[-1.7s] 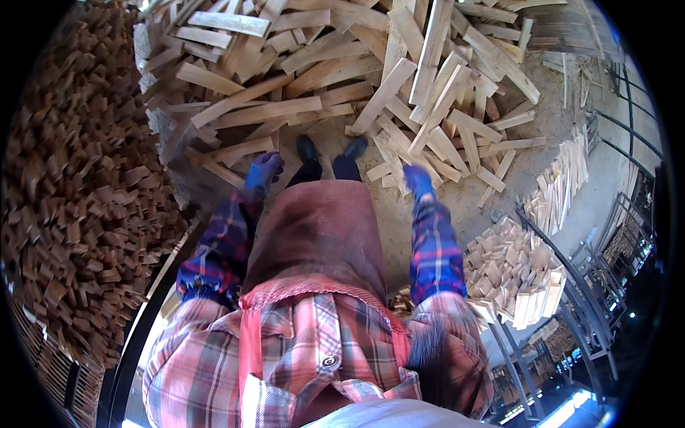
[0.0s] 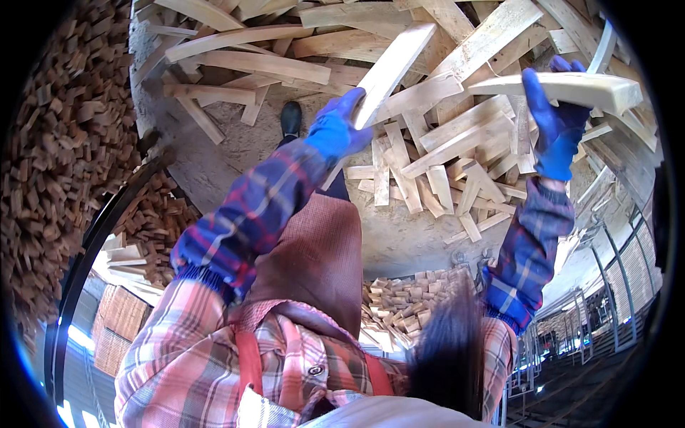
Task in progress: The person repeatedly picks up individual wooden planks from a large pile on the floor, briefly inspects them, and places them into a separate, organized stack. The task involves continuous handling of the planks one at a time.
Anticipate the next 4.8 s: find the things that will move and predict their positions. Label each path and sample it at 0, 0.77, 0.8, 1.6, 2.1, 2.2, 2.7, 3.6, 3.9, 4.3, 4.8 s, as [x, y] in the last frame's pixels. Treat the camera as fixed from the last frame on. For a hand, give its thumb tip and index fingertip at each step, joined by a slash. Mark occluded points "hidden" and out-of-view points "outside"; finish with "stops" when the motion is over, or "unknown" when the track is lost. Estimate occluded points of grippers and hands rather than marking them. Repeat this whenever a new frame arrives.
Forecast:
pale wooden plank: [383, 83] [322, 119] [312, 118] [307, 143] [337, 151] [312, 155] [276, 153] [310, 203] [345, 282] [374, 341] [347, 372]
broad tan wooden plank: [557, 90] [321, 124] [315, 130] [306, 155] [331, 135] [305, 143] [286, 166] [315, 178] [328, 219] [360, 307] [350, 333]
pale plank with dark knots: hidden [483, 62] [485, 62] [468, 83] [356, 162] [327, 169] [282, 161] [322, 214] [353, 295] [350, 350] hidden
light wooden slat: hidden hidden hidden [446, 182] [446, 182] [446, 182] [446, 182] [326, 286] [365, 362] [348, 392] hidden
left hand: [372, 131]/[359, 94] [297, 160]/[316, 160] [291, 163]/[309, 162] [302, 195]/[309, 186] [311, 190]/[318, 171] [291, 189]/[297, 171] [276, 166]/[283, 174] [295, 254]/[291, 212] [327, 308]/[333, 287] [341, 350]/[338, 333] [325, 375]/[338, 364]
right hand: [524, 76]/[561, 63] [445, 85]/[462, 92] [443, 82]/[464, 93] [443, 83]/[454, 77] [334, 186]/[348, 173] [315, 189]/[327, 176] [303, 163]/[305, 150] [304, 222]/[306, 205] [366, 303]/[351, 283] [351, 356]/[352, 342] [344, 360]/[350, 346]

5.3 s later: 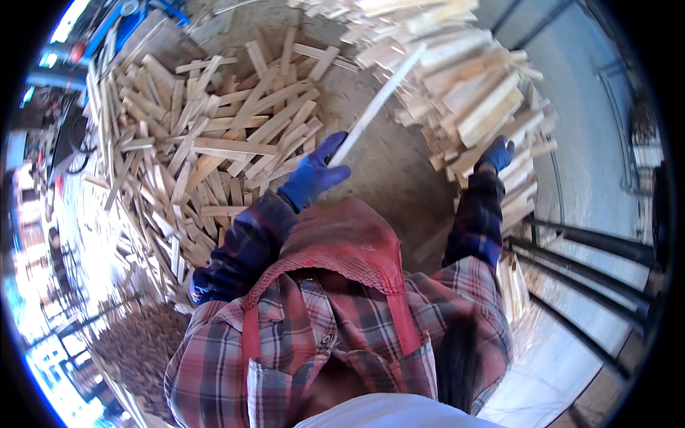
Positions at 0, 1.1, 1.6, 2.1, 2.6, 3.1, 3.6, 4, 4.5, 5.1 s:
bark-edged wooden plank: hidden [176, 189] [176, 189] [176, 189] [179, 186] [171, 158] [220, 53] hidden hidden hidden
wide wooden plank: hidden [184, 146] [184, 146] [184, 146] [185, 148] [183, 152] [218, 49] hidden hidden hidden
long pale wooden slat: hidden hidden hidden hidden hidden hidden hidden hidden [167, 141] [155, 52]
left hand: [349, 170]/[347, 139] [234, 200]/[236, 198] [227, 196]/[230, 194] [208, 202]/[214, 201] [182, 186]/[190, 184] [193, 159]/[200, 158] [210, 110]/[220, 112] [231, 142]/[237, 144] [203, 178]/[208, 177] [196, 177]/[203, 177]
right hand: [493, 130]/[494, 127] [207, 65]/[207, 71] [250, 126]/[257, 129] [233, 123]/[236, 123] [208, 127]/[209, 113] [197, 148]/[205, 151] [251, 49]/[256, 58] [220, 42]/[222, 46] [181, 137]/[183, 130] [159, 35]/[161, 32]

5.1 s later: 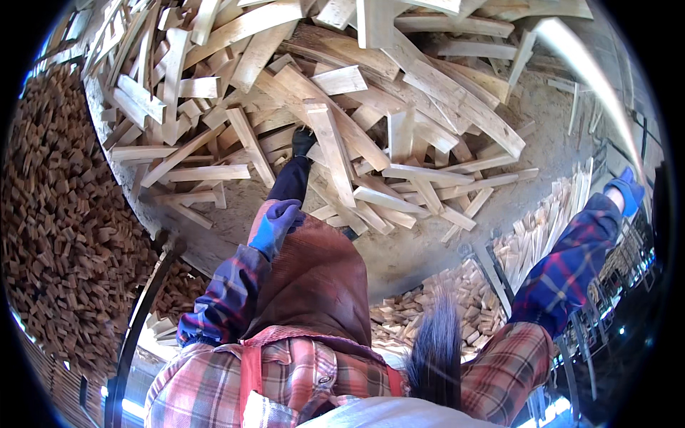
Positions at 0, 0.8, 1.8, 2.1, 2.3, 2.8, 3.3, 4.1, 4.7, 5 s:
whitish plank with a dark mark: hidden [380, 181] [309, 174] [317, 188] [322, 195] [344, 185] [308, 185] [375, 228] [518, 342] hidden
plank with rough brown bark: [345, 50] [345, 50] [323, 56] [336, 57] [337, 61] [336, 121] [288, 143] [410, 294] [518, 363] hidden
long greyish wooden plank: hidden hidden hidden hidden hidden hidden [355, 61] [377, 249] [524, 341] hidden
left hand: [298, 206]/[301, 204] [375, 174]/[378, 168] [306, 177]/[312, 167] [303, 181]/[308, 173] [310, 186]/[315, 179] [324, 167]/[335, 165] [304, 177]/[302, 173] [382, 247]/[375, 232] [483, 355]/[491, 332] [354, 303]/[345, 291]
right hand: [621, 153]/[621, 149] [336, 137]/[363, 120] [370, 86]/[362, 47] [375, 80]/[378, 52] [375, 84]/[382, 55] [375, 197]/[401, 170] [381, 94]/[388, 64] [394, 244]/[387, 242] [522, 346]/[523, 331] [426, 288]/[426, 291]

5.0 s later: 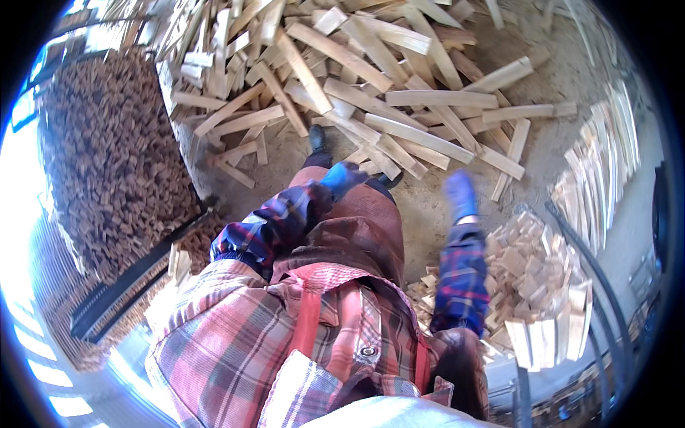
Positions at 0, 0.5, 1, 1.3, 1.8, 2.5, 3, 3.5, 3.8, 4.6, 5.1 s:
thick golden wooden plank: [304, 72] [304, 72] [283, 100] [284, 116] [296, 133] [309, 159] [317, 200] [316, 194] [315, 194] [309, 198] [311, 202]
thick tan wooden plank: [340, 57] [340, 57] [340, 57] [340, 57] [299, 122] [315, 150] [322, 192] [313, 190] [311, 191] stops
smooth pale wooden plank: [441, 98] [441, 98] [441, 98] [441, 98] [441, 98] [420, 106] [341, 194] [314, 208] stops
whitish grained wooden plank: [420, 138] [420, 138] [420, 138] [420, 138] [420, 138] [420, 138] [420, 138] [394, 125] [407, 127] [316, 211] [316, 212]
pinkish pale wooden plank: hidden hidden hidden hidden hidden hidden [331, 136] [331, 136] [331, 136] [331, 136] [300, 182]
left hand: [346, 175]/[340, 172] [299, 163]/[301, 167] [291, 117]/[285, 120] [294, 132]/[297, 130] [302, 137]/[313, 145] [321, 188]/[323, 192] [324, 216]/[331, 220] [312, 224]/[317, 229] [315, 223]/[319, 226] [311, 222]/[311, 221] [307, 221]/[308, 222]
right hand: [436, 176]/[438, 182] [339, 134]/[346, 133] [292, 140]/[299, 135] [333, 92]/[340, 73] [294, 124]/[301, 134] [388, 100]/[389, 107] [333, 225]/[339, 221] [392, 140]/[402, 127] [397, 147]/[405, 142] [324, 161]/[336, 145] [312, 221]/[326, 206]

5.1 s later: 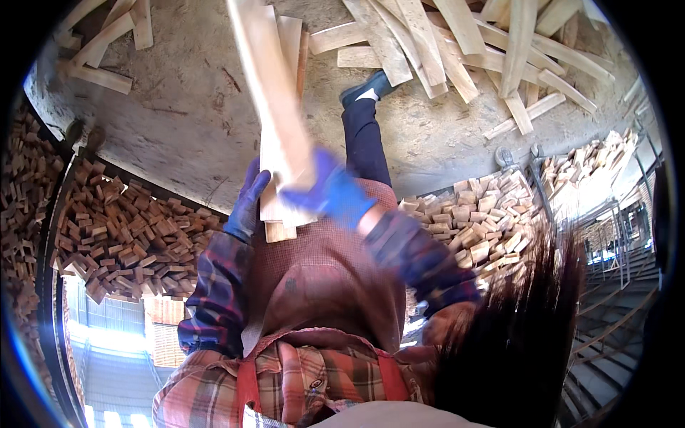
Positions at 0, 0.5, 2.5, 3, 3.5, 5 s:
thick golden wooden plank: [287, 134] [278, 129] [150, 312] [143, 339] hidden hidden
thick tan wooden plank: [290, 131] [293, 121] [142, 256] [145, 353] hidden hidden
smooth pale wooden plank: [281, 126] [282, 119] [165, 384] [146, 370] hidden hidden
whitish grained wooden plank: [278, 123] [272, 109] [160, 362] [144, 362] hidden hidden
pinkish pale wooden plank: [273, 94] [244, 130] [162, 368] [142, 359] hidden hidden
narrow tan wooden plank: [454, 64] [454, 64] [144, 165] [144, 336] hidden hidden
left hand: [275, 178]/[268, 160] [247, 195]/[245, 180] [186, 345]/[175, 306] [160, 341]/[156, 337] [336, 342]/[331, 295] [278, 60]/[283, 66]
right hand: [288, 180]/[316, 140] [447, 82]/[474, 65] [215, 314]/[203, 296] [187, 336]/[186, 326] [569, 140]/[561, 124] [298, 76]/[319, 46]

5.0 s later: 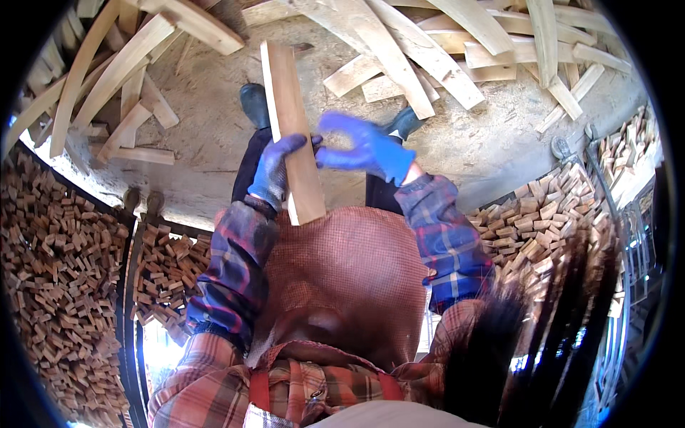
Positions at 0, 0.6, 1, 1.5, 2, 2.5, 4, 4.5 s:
thick brown wooden plank: [292, 131] [243, 101] [266, 116] [270, 119] [343, 172] [456, 258] hidden hidden
long light wooden plank: [383, 51] [298, 35] [270, 59] stops
long whitish wooden plank: [426, 53] [426, 53] [373, 13] [340, 11] [430, 174] [518, 303] hidden hidden
long cream wooden plank: hidden [380, 53] [380, 53] [336, 19] [423, 182] [507, 305] hidden hidden
left hand: [300, 133]/[309, 131] [293, 126]/[272, 108] [299, 131]/[284, 118] [299, 129]/[288, 118] [368, 182]/[368, 171] [459, 274]/[465, 258] [474, 413]/[472, 391] [356, 307]/[355, 295]
right hand: [325, 142]/[339, 97] [339, 93]/[358, 58] [392, 43]/[414, 25] [342, 31]/[373, 2] [427, 128]/[411, 114] [506, 262]/[500, 224] [468, 299]/[464, 294] [516, 200]/[511, 175]

